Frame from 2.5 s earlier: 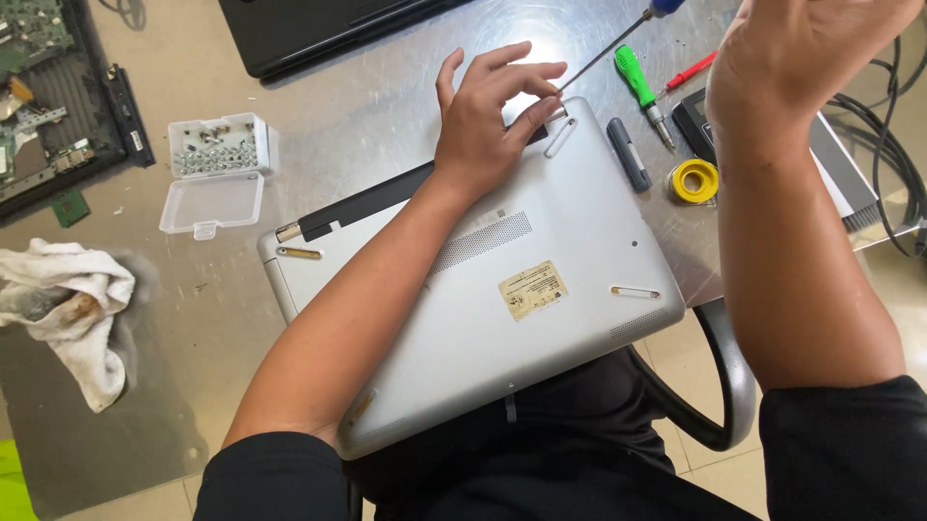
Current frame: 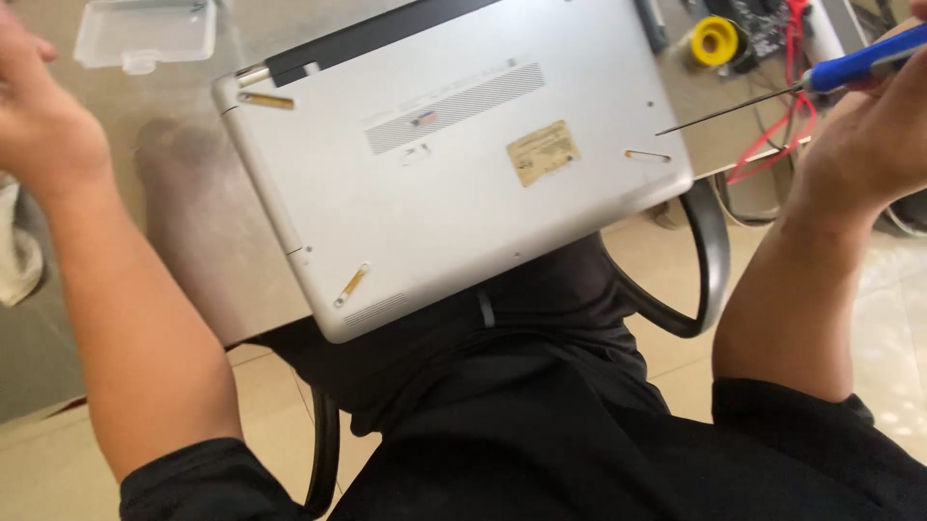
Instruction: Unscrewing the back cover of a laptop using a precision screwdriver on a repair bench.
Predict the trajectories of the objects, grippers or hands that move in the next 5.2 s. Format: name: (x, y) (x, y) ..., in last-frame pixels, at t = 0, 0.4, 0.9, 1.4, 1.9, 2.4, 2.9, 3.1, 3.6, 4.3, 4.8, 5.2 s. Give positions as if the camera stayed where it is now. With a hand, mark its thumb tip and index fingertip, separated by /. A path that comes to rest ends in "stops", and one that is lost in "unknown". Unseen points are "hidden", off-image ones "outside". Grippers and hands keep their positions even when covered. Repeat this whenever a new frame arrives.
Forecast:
blue and grey precision screwdriver: (826, 78) (872, 124) (874, 112) (875, 115) (898, 102) (875, 105) outside outside outside (897, 77) (888, 82) (885, 86)
small laptop screw: (668, 158) (668, 158) (668, 158) (668, 158) (682, 158) (684, 158) (691, 158) (697, 158) (693, 158) (680, 155) stops
left hand: outside/(50, 62) (413, 145)/(405, 108) (643, 232)/(666, 136) (630, 222)/(669, 160) (623, 223)/(668, 164) (637, 222)/(667, 160) (639, 220)/(670, 160) (642, 219)/(665, 160) (642, 215)/(664, 160) (640, 217)/(661, 160) stops
right hand: (922, 55)/(896, 45) outside outside outside outside outside outside outside outside outside outside outside

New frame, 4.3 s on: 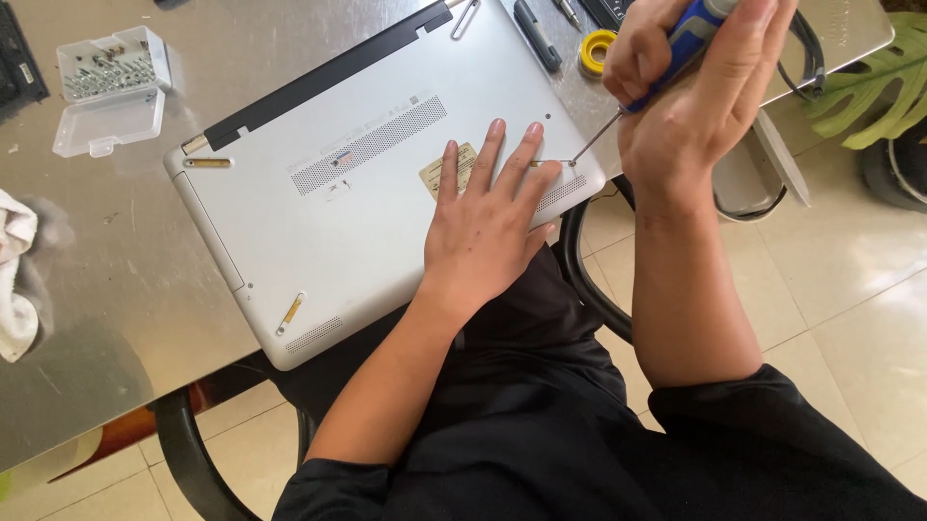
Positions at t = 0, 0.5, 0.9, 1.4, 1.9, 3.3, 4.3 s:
blue and grey precision screwdriver: (672, 64) (663, 70) (666, 73) (680, 57) (686, 62) (673, 68) (702, 78)
right hand: (750, 5)/outside (748, 10)/outside (776, 7)/(702, 10) (778, 8)/outside (756, 32)/outside (714, 63)/outside (749, 44)/outside

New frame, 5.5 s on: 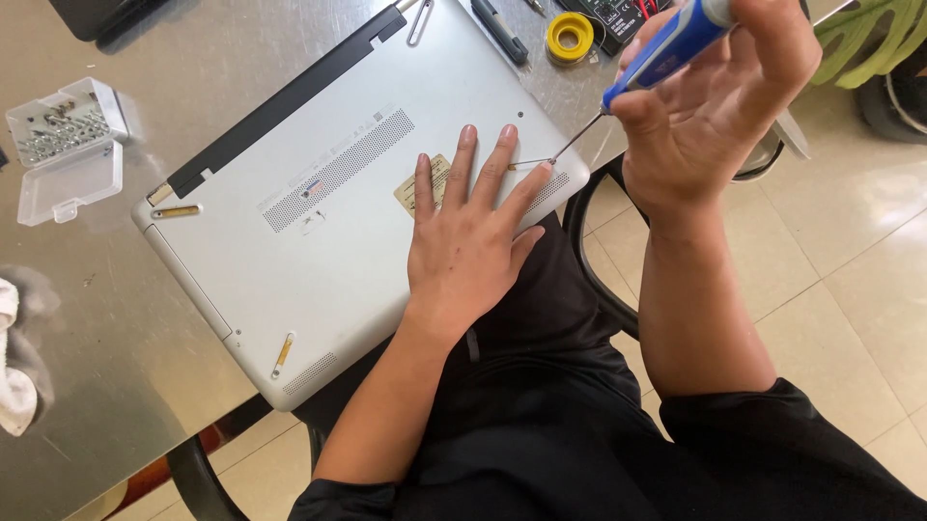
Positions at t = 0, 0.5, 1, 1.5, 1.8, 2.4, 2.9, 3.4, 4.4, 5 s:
blue and grey precision screwdriver: (643, 72) (634, 79) (647, 63) (662, 76) (641, 72) (652, 80) (663, 84) (668, 82) (659, 77) (518, 64)
small laptop screw: (552, 161) (552, 161) (552, 163) (548, 163) (545, 167) (548, 166) (548, 166) (548, 166) (490, 180) hidden
left hand: (539, 227)/(546, 165) (538, 226)/(541, 168) (537, 228)/(540, 169) (537, 227)/(540, 170) (538, 227)/(540, 169) (539, 228)/(538, 170) (539, 227)/(539, 170) (537, 227)/(538, 170) (487, 191)/(484, 180) (99, 222)/(108, 219)
right hand: (630, 95)/(734, 2) (632, 90)/outside (668, 54)/outside (691, 69)/outside (661, 78)/outside (642, 89)/(762, 3) (697, 79)/(793, 0) (706, 77)/outside (752, 75)/(838, 11) (572, 66)/(569, 60)

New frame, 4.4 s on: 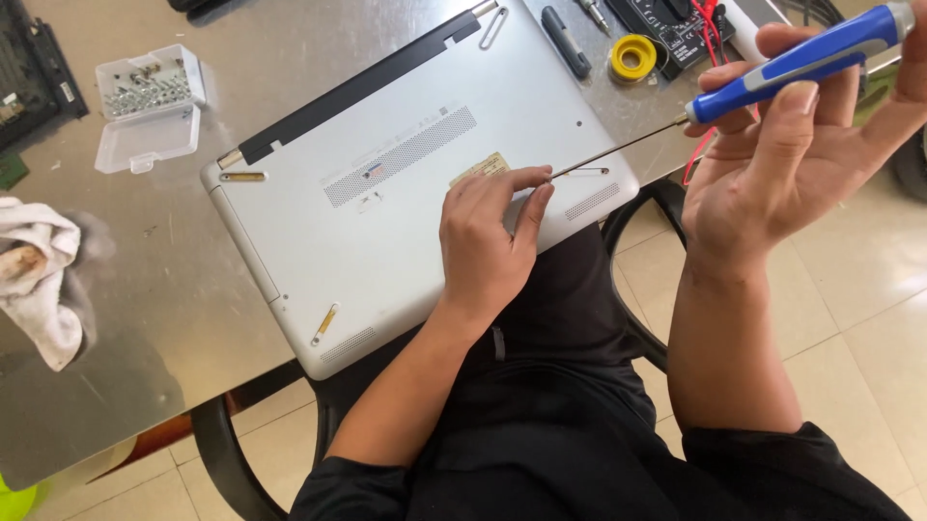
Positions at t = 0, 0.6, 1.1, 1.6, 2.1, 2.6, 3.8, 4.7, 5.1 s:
blue and grey precision screwdriver: (727, 98) (583, 76) (576, 95) (557, 132) (384, 263) (335, 289) (284, 307) (234, 347) (191, 342)
small laptop screw: (316, 342) (316, 342) (316, 342) (316, 342) (316, 342) (316, 342) (314, 343) (296, 346) hidden
left hand: (548, 187)/(544, 178) (196, 170)/(203, 168) (145, 115)/(163, 129) (245, 328)/(223, 296) (347, 372)/(301, 341) (340, 375)/(303, 360) (332, 369)/(300, 338) (322, 365)/(303, 319) (269, 344)/(264, 317)
right hand: (821, 104)/(912, 52) (637, 82)/(633, 77) (628, 104)/(612, 96) (600, 144)/(577, 151) (418, 235)/(453, 215) (368, 264)/(358, 250) (310, 278)/(271, 266) (243, 350)/(245, 304) (185, 331)/(191, 294)

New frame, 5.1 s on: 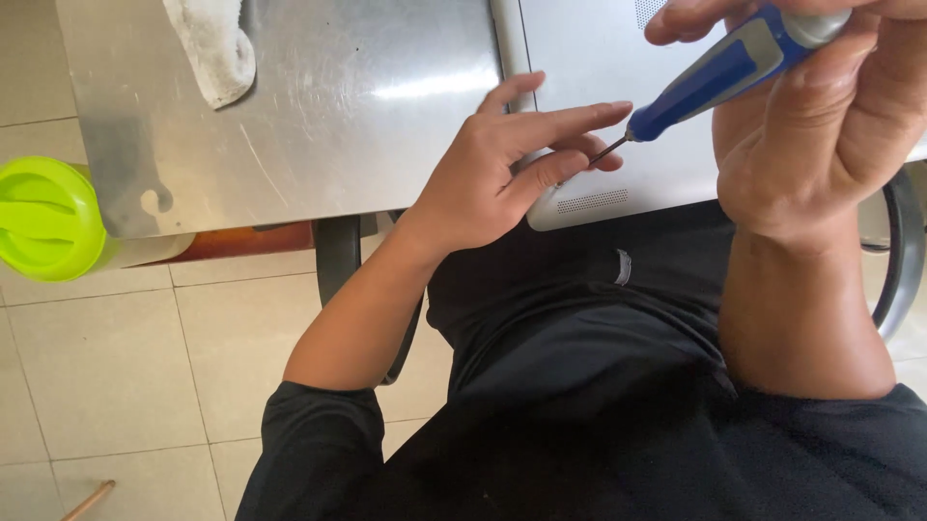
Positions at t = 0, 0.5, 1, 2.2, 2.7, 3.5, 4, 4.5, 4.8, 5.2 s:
blue and grey precision screwdriver: (702, 84) (696, 86) (719, 90) (679, 72) (684, 98) (715, 90) (709, 92) (765, 121) (773, 97) (757, 78)
left hand: (588, 157)/(622, 116) (601, 169)/(598, 163) (616, 178)/(605, 158) (600, 167)/(609, 163) (602, 173)/(597, 169) (600, 162)/(609, 165) (603, 169)/(592, 169) (551, 173)/(565, 175) (550, 176)/(567, 179) (559, 180)/(565, 181)
right hand: (845, 38)/outside (689, 137)/outside (665, 130)/outside (637, 133)/outside (618, 145)/(635, 80) (636, 130)/(657, 42) (631, 145)/(645, 52) (693, 136)/(752, 41) (740, 110)/outside (765, 73)/outside

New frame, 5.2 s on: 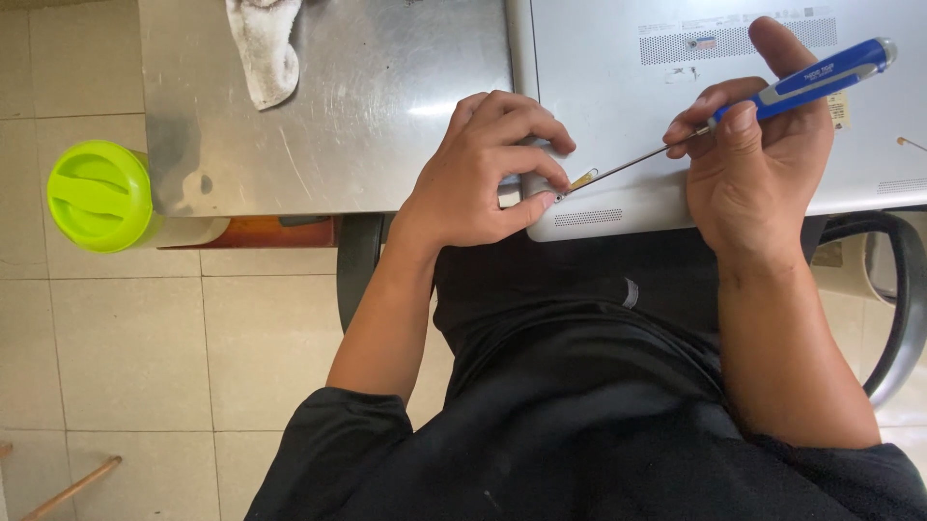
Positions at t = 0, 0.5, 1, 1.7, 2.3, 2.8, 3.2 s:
blue and grey precision screwdriver: (739, 114) (742, 119) (765, 116) (763, 117) outside outside hidden
left hand: (555, 193)/(560, 195) (562, 192)/(557, 192) outside outside (579, 185)/(544, 100) (581, 165)/(572, 104) outside
right hand: (739, 109)/(759, 30) (743, 111)/(753, 49) (775, 108)/(779, 63) (781, 100)/(775, 82) outside (925, 104)/outside outside

